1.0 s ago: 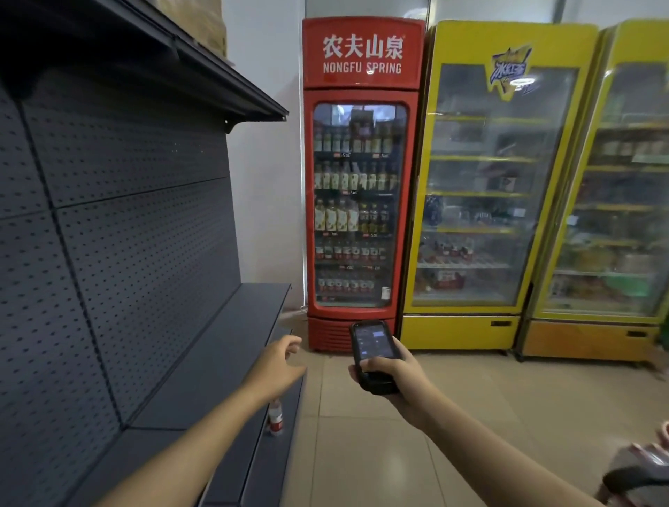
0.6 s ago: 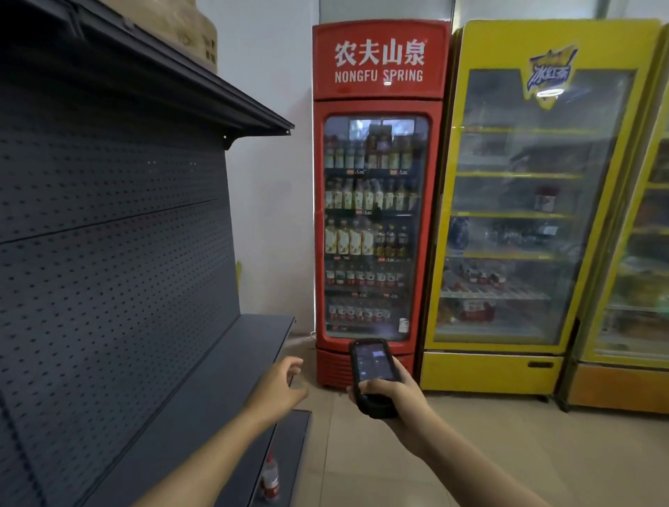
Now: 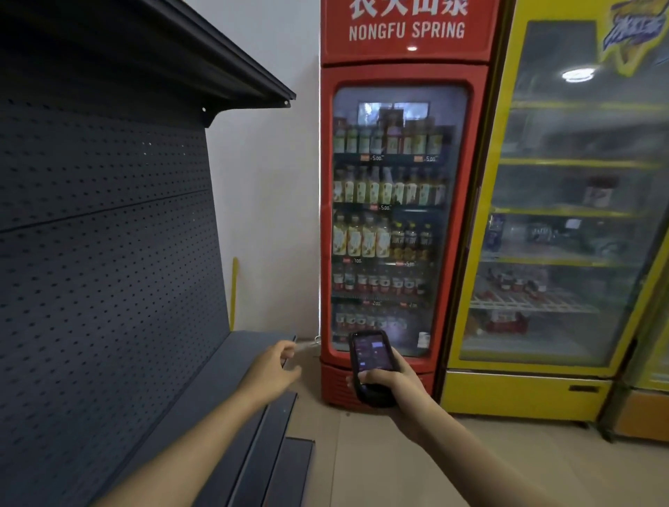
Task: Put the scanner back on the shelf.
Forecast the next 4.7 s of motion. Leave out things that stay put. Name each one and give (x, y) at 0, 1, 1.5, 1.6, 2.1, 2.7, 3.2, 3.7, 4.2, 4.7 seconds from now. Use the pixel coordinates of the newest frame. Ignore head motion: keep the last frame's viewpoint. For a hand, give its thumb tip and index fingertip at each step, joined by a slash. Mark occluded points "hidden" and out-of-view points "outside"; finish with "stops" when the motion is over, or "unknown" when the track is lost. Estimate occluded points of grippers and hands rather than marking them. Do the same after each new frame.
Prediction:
black handheld scanner: (374, 367) (329, 284) (291, 280) (284, 280) (273, 301) (260, 327) (262, 329) (264, 330) (265, 334) (270, 324)
left hand: (300, 366)/(296, 344) (291, 301)/(284, 290) (246, 298)/(241, 290) (241, 300)/(235, 294) (243, 321)/(230, 318) (242, 357)/(229, 358) (244, 356)/(230, 357) (249, 357)/(235, 358) (250, 358)/(236, 358) (259, 346)/(243, 345)
right hand: (358, 384)/(363, 353) (324, 293)/(322, 283) (290, 281)/(282, 282) (285, 281)/(275, 284) (275, 307)/(271, 307) (263, 330)/(252, 331) (266, 331)/(263, 336) (271, 333)/(268, 336) (280, 337)/(278, 341) (285, 325)/(283, 326)

